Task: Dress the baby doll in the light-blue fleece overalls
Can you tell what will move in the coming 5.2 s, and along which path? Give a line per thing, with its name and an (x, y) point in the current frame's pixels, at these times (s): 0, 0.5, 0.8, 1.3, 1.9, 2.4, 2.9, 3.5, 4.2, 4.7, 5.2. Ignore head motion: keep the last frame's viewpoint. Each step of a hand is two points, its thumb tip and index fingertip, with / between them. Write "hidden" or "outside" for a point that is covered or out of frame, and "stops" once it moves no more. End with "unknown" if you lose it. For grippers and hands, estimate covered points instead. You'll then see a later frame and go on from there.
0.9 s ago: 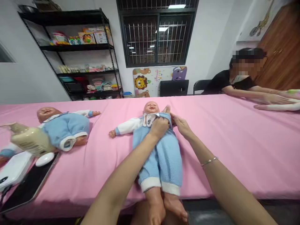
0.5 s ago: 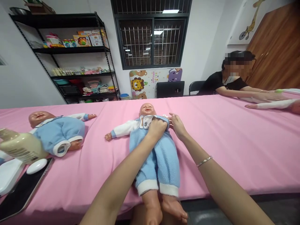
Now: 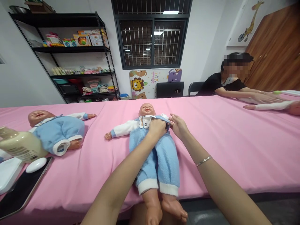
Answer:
light-blue fleece overalls: (155, 154) (156, 155) (158, 155) (155, 154) (155, 153) (155, 151) (155, 151) (156, 151) (154, 147) stops
left hand: (165, 127)/(163, 126) (164, 128)/(166, 119) (163, 129)/(165, 127) (163, 130)/(165, 126) (143, 121)/(144, 122) (141, 118)/(141, 124) (143, 122)/(143, 129) (139, 128)/(134, 134) (135, 129)/(134, 134) (132, 127)/(132, 127) (134, 127)/(134, 130)
right hand: (172, 116)/(171, 115) (156, 112)/(155, 111) (157, 108)/(159, 112) unknown

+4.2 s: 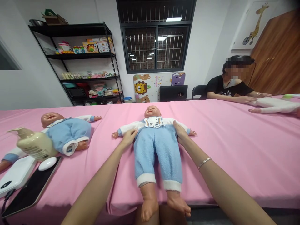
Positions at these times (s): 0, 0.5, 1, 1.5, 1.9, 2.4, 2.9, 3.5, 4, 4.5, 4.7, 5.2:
left hand: (138, 131)/(137, 135) (136, 129)/(136, 129) (138, 129)/(138, 131) (139, 128)/(139, 131) (138, 126)/(136, 132) (138, 129)/(138, 132) (140, 131)/(139, 135) stops
right hand: (174, 121)/(172, 128) (165, 125)/(167, 127) (147, 193)/(141, 178) (147, 191)/(147, 190) (153, 141)/(159, 145) (165, 127)/(166, 126) (170, 124)/(173, 131) (167, 126)/(171, 133) stops

